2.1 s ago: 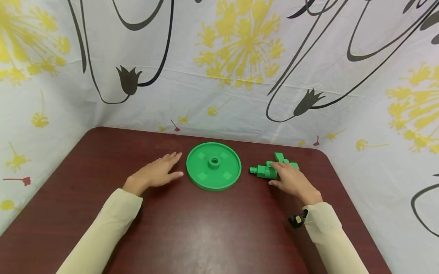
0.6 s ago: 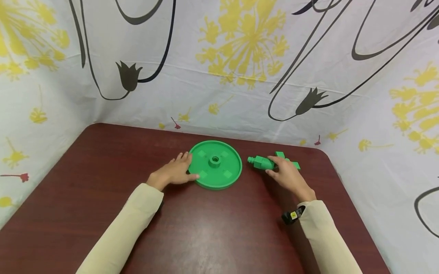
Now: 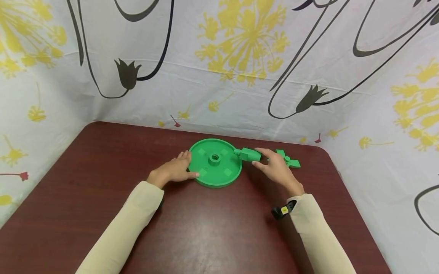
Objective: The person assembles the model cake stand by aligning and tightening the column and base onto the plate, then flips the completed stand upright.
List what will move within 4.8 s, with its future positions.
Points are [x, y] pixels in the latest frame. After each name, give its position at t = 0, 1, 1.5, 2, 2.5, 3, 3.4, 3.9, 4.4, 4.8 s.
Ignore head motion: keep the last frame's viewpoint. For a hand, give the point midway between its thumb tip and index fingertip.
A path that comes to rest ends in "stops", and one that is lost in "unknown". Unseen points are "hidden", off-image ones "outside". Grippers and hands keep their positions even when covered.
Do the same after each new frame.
green threaded column: [248, 155] [226, 155] [223, 151] [218, 151] stops
right hand: [258, 155] [234, 151] [230, 144] [222, 145] stops

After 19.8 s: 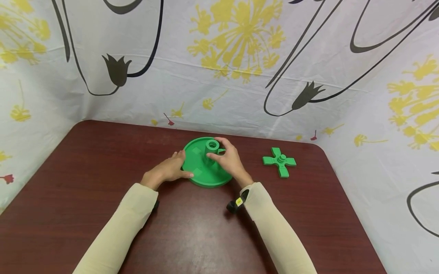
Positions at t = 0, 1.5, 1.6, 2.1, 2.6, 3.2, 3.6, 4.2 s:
green cross-shaped base: [280, 161] [280, 161] [280, 161] [280, 161] [280, 161] [279, 161] [283, 155] [274, 149]
right hand: [214, 146] [216, 147] [220, 146] [268, 144] [292, 161] [288, 169] [294, 158] [286, 148]

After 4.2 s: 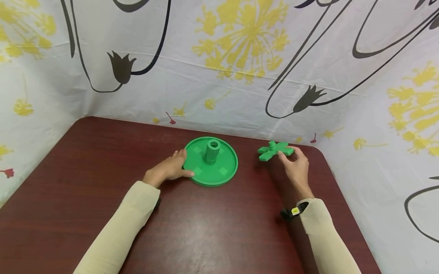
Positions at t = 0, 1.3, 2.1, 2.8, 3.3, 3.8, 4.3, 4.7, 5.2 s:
green cross-shaped base: [275, 150] [249, 142] [223, 137] [215, 138] stops
right hand: [286, 149] [258, 133] [226, 130] [211, 138] [209, 140] [233, 136] [232, 142] [230, 146] [238, 134]

